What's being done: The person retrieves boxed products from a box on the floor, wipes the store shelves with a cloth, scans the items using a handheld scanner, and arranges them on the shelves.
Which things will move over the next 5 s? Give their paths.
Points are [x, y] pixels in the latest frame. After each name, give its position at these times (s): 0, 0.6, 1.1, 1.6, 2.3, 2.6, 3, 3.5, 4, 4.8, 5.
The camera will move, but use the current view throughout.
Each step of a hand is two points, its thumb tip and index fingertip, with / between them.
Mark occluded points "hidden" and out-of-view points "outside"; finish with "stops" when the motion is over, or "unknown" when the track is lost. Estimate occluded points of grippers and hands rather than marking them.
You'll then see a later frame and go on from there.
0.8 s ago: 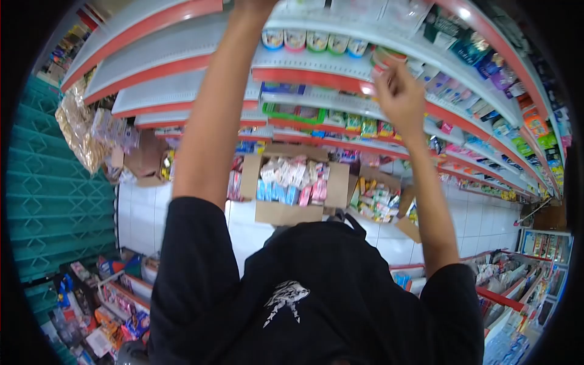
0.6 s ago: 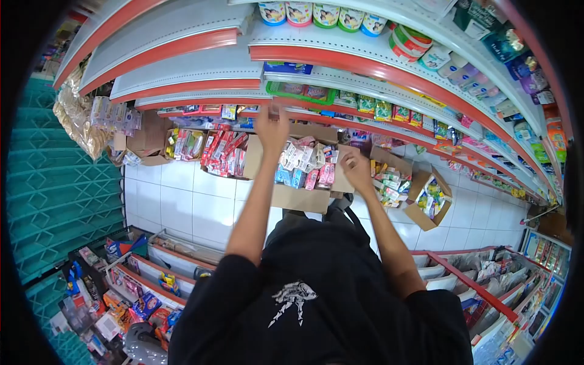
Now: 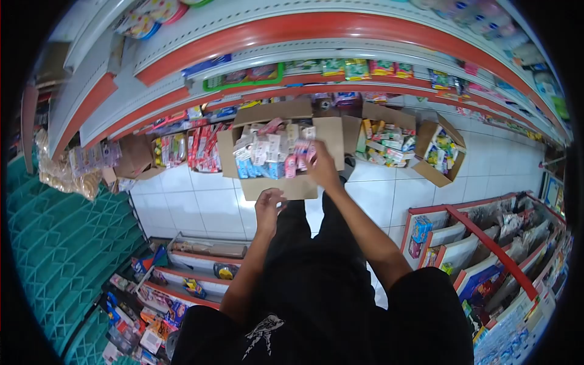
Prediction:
small blue and white Geliga box: [311, 154] [334, 182] [333, 228] [369, 226] [245, 267] [229, 262] [237, 266] [337, 272] [248, 259] [204, 223] [196, 229]
gray-green cloth: hidden hidden hidden [540, 116] [311, 192] [290, 210] hidden hidden hidden hidden hidden
black handheld barcode scanner: hidden hidden hidden hidden hidden hidden hidden hidden hidden [316, 274] [473, 228]
left hand: [278, 195]/[278, 193] [322, 188]/[336, 167] [312, 242]/[324, 199] [346, 235]/[357, 206] [253, 281]/[230, 259] [249, 266]/[218, 269] [253, 279]/[216, 262] [308, 293]/[306, 238] [227, 281]/[221, 226] [191, 234]/[187, 191] [186, 242]/[177, 197]

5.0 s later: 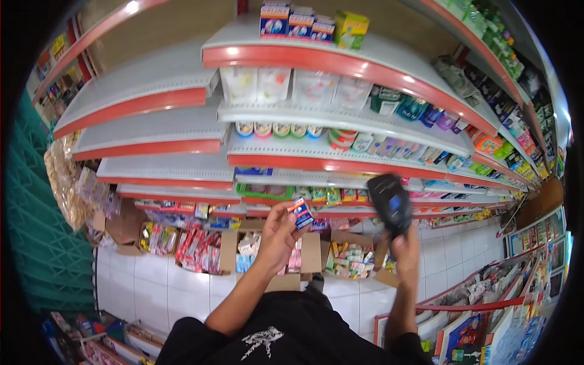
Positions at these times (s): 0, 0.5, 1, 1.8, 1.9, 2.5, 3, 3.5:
small blue and white Geliga box: [301, 214] [341, 102] [319, 30] hidden hidden hidden hidden hidden
black handheld barcode scanner: [391, 206] [425, 52] [414, 51] [420, 56] stops
yellow-green box: [350, 30] [350, 30] [350, 30] [362, 31] stops
group of blue and white Geliga boxes: [297, 24] [297, 24] [297, 24] [297, 24] [297, 24] [297, 23] [297, 23] [275, 22]
left hand: [296, 217]/[294, 201] [343, 124]/[331, 89] [327, 42]/[327, 19] [323, 36]/[318, 14] [318, 26]/[312, 3] outside outside outside
right hand: [396, 238]/[401, 214] [433, 63]/[437, 52] [424, 59]/[433, 42] [357, 29]/[370, 11] [358, 24]/[375, 6] outside/[335, 1] outside/[329, 1] outside/[305, 4]

